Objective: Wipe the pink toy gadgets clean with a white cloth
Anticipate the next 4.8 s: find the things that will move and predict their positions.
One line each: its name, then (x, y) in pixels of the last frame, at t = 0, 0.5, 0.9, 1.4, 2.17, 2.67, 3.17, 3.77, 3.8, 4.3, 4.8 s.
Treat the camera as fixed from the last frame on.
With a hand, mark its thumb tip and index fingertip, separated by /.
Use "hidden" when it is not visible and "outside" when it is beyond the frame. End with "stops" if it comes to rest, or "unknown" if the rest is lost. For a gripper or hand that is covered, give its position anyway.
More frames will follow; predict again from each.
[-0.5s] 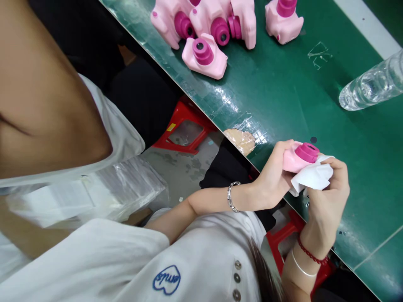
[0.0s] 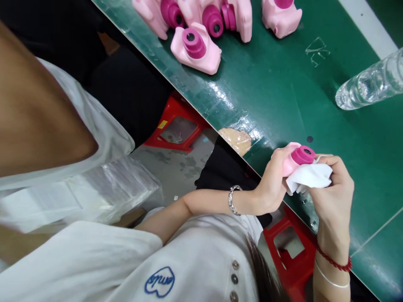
pink toy camera: (298, 159) (297, 156) (295, 160) (293, 159) (289, 158) (291, 162) (290, 170) (292, 180) (292, 179) (292, 172) (297, 168)
white cloth: (310, 176) (316, 179) (311, 177) (307, 177) (300, 178) (306, 186) (311, 197) (322, 205) (322, 205) (322, 203) (314, 192)
left hand: (292, 145)/(303, 149) (286, 137)/(304, 147) (287, 139)/(303, 153) unknown
right hand: (303, 175)/(314, 171) (305, 177)/(316, 169) (300, 173)/(314, 176) (301, 170)/(315, 177) (303, 170)/(313, 179) (297, 176)/(309, 188) (322, 159)/(317, 176) (329, 185)/(329, 188) (328, 185)/(328, 188) (319, 186)/(323, 191) (298, 182)/(314, 193)

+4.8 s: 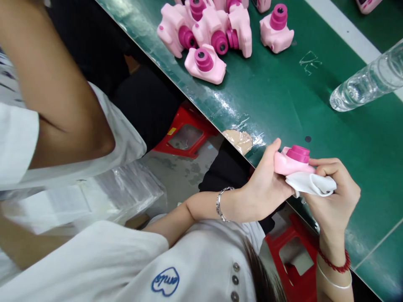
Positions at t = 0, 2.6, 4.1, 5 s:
pink toy camera: (293, 161) (302, 173) (320, 182) (315, 176)
white cloth: (311, 184) outside outside (319, 210)
small green and white eraser: hidden hidden outside (318, 183)
left hand: (279, 139)/(299, 156) (292, 153)/(311, 161) (308, 160)/(326, 173) (300, 161)/(323, 170)
right hand: (295, 175)/(311, 184) outside outside (312, 186)/(318, 195)

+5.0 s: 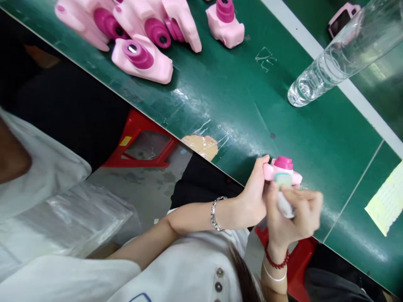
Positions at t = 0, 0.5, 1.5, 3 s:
pink toy camera: (282, 171) (279, 173) (280, 172) (288, 178)
white cloth: (286, 204) (294, 203) (324, 196) hidden
small green and white eraser: (283, 179) (293, 178) (320, 173) (311, 187)
left hand: (268, 158)/(287, 164) (269, 158)/(287, 165) (266, 157)/(284, 162) (277, 161)/(295, 170)
right hand: (279, 182)/(283, 190) (282, 180)/(287, 192) (311, 178)/(317, 186) unknown

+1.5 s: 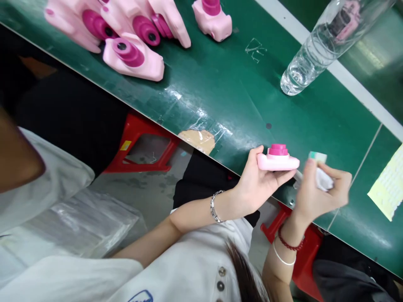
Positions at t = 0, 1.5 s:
pink toy camera: (278, 159) (286, 165)
small green and white eraser: (317, 157) (309, 171)
left hand: (263, 146)/(281, 148) (274, 149)/(292, 155)

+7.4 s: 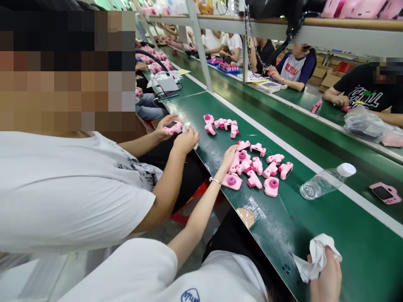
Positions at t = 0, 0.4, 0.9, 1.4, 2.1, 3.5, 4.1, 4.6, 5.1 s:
white cloth: (316, 256) (308, 248) (330, 256) (326, 260) (338, 269) (314, 257) (295, 243) (307, 255) (299, 227)
clear plastic bottle: (326, 181) (326, 181) (318, 201) (311, 192) (314, 203) (335, 201) stops
pink toy camera: (254, 180) (254, 180) (254, 180) (254, 180) (254, 180) (254, 180) (278, 223) (272, 220) (279, 237)
left hand: (242, 146)/(239, 144) (293, 170)/(284, 153) (316, 205)/(337, 211) (318, 197)/(333, 206) (321, 205)/(337, 207) (304, 227)/(303, 228) (274, 239)/(282, 212) (271, 201)/(294, 223) (278, 217)/(296, 234)
right hand: (321, 244)/(322, 245) (318, 234)/(314, 233) (350, 256)/(340, 244) (345, 266)/(341, 255) (363, 282)/(352, 265) (331, 254)/(332, 240) (302, 242)/(302, 245) (334, 250)/(323, 244) (311, 230)/(295, 240)

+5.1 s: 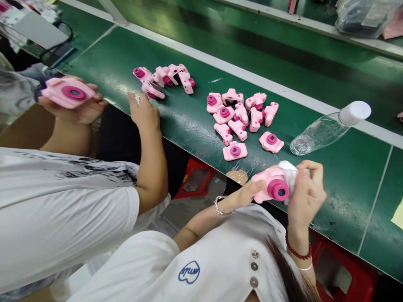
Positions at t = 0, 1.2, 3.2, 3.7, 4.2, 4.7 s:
white cloth: (290, 174) (270, 184) (310, 198) (282, 184) (306, 200) (303, 210)
pink toy camera: (272, 185) (276, 171) (267, 187) (273, 191) (275, 188) (274, 187)
left hand: (264, 173)/(289, 178) (260, 162)/(277, 167) (260, 182)/(266, 180) (280, 207)/(290, 170) (274, 199)/(289, 167) (281, 208)/(288, 169)
right hand: (303, 174)/(288, 187) (266, 184)/(267, 178) (326, 181)/(312, 190) (280, 190)/(275, 189) (311, 205)/(295, 204) (313, 217)/(297, 216)

